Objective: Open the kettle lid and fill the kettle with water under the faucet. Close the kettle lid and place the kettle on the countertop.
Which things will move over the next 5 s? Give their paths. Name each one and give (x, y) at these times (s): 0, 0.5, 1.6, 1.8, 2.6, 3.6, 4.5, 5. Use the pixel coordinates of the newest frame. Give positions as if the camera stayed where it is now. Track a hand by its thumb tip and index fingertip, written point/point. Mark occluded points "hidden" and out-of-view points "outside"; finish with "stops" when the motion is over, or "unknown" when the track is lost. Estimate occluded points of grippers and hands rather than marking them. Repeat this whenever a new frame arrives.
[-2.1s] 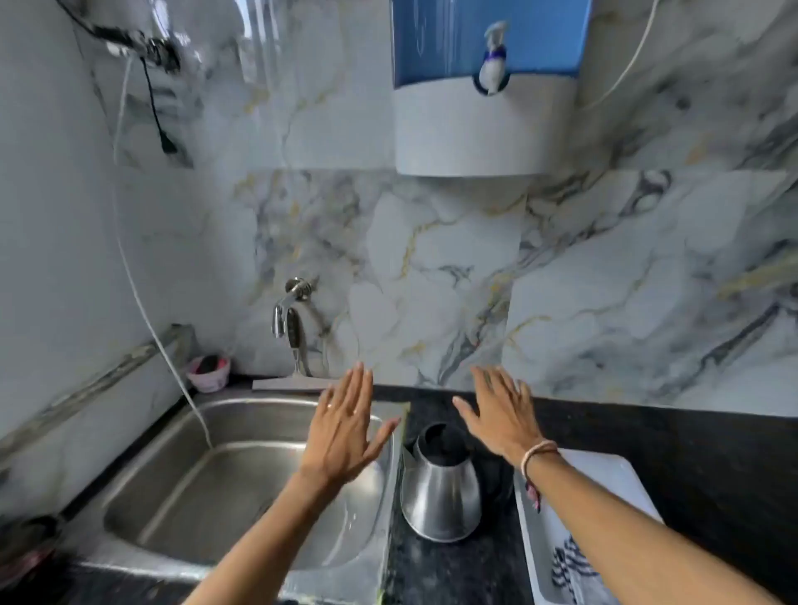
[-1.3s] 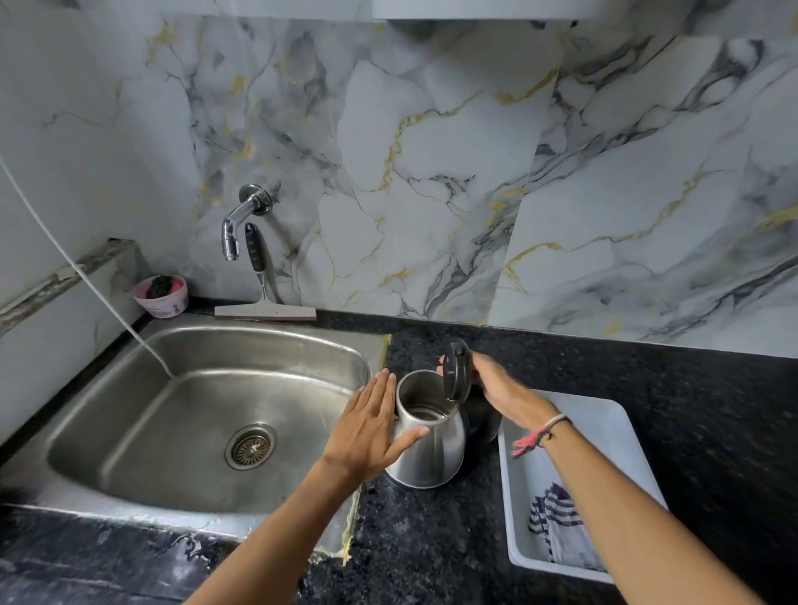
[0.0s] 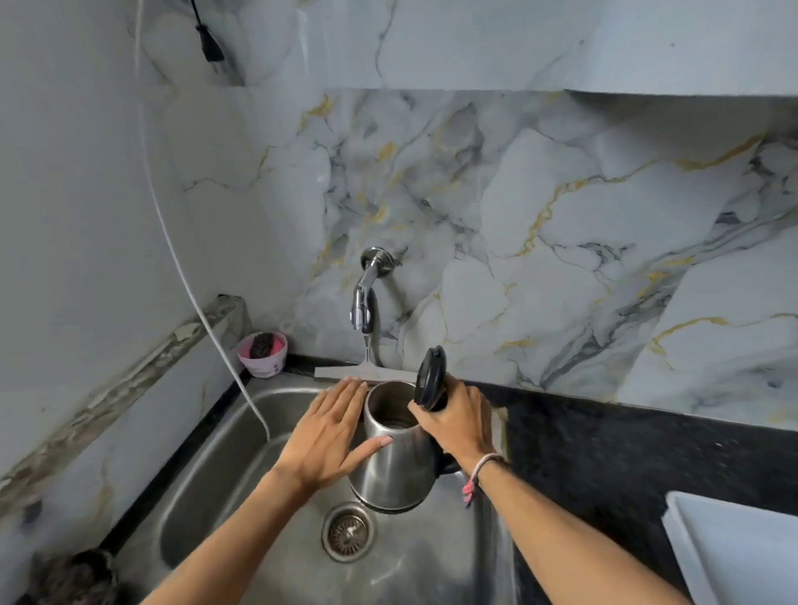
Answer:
steel kettle with black lid: (394, 452) (365, 402) (376, 391) (379, 392) (373, 395) (372, 401) (479, 458) (598, 545)
left hand: (383, 435)/(360, 378) (375, 314)/(350, 319) (364, 321)/(366, 321) (365, 322)/(366, 319) (361, 318)/(370, 311) (364, 319)/(361, 318) (466, 449)/(444, 390) (602, 546)/(555, 470)
right hand: (406, 402)/(426, 394) (373, 366)/(397, 365) (386, 359)/(406, 357) (388, 359)/(407, 358) (381, 358)/(399, 356) (380, 362)/(398, 358) (498, 416)/(517, 413) (628, 507)/(640, 490)

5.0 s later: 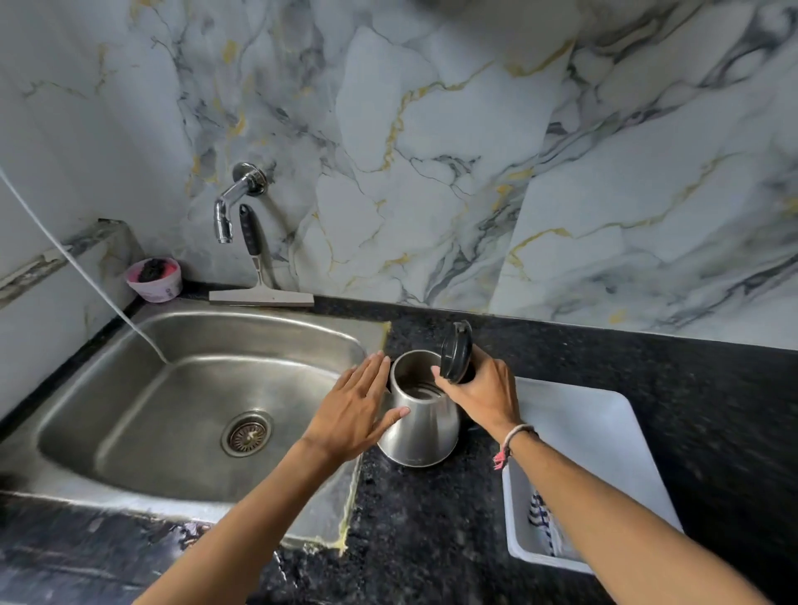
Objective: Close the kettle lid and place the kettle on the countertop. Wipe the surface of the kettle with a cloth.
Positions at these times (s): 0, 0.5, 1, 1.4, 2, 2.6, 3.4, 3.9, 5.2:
striped cloth: (550, 526) (550, 526) (550, 526) (550, 526) (650, 519) (348, 468) (411, 439) (383, 416) (388, 357)
left hand: (403, 406)/(383, 354) (401, 332)/(388, 311) (411, 337)/(397, 308) (549, 448)/(542, 432) (572, 503)/(546, 480) (334, 466)/(343, 436) (393, 437)/(366, 424) (362, 410)/(360, 391) (364, 359)/(380, 347)
right hand: (430, 376)/(451, 366) (432, 338)/(431, 332) (451, 343)/(442, 339) (588, 490)/(578, 460) (594, 494)/(599, 487) (405, 351)/(407, 346) (394, 355)/(398, 324) (392, 355)/(393, 323) (394, 358)/(412, 355)

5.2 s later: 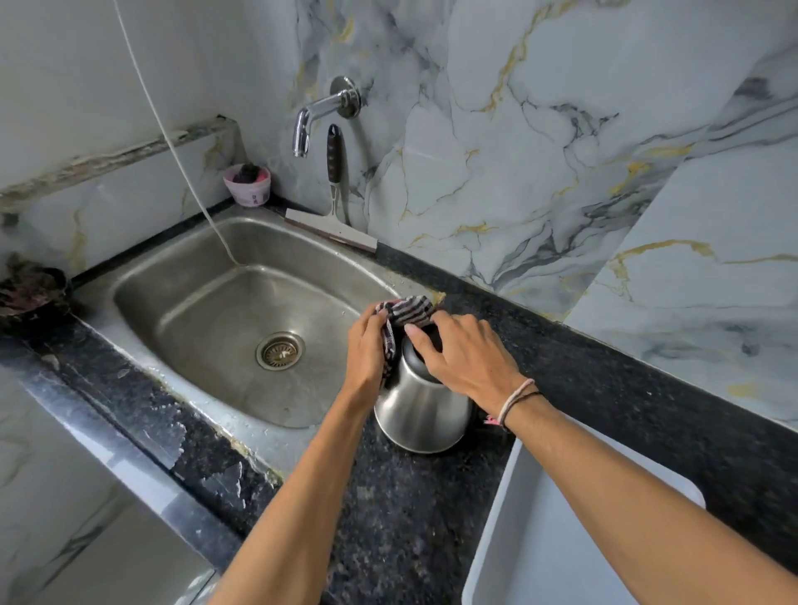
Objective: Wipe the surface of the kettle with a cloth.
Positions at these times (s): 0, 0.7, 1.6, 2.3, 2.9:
steel kettle with black lid: (423, 395) (414, 392) (414, 386) (414, 374) (422, 387)
striped cloth: (400, 322) (421, 333) (384, 347) (382, 421) (570, 515)
left hand: (384, 317)/(407, 311) (421, 315)/(445, 318) (386, 350)/(398, 331) (370, 442)/(392, 389) (545, 495)/(532, 459)
right hand: (410, 327)/(438, 332) (413, 319)/(448, 283) (413, 305)/(471, 281) (440, 276)/(466, 280) (585, 522)/(587, 497)

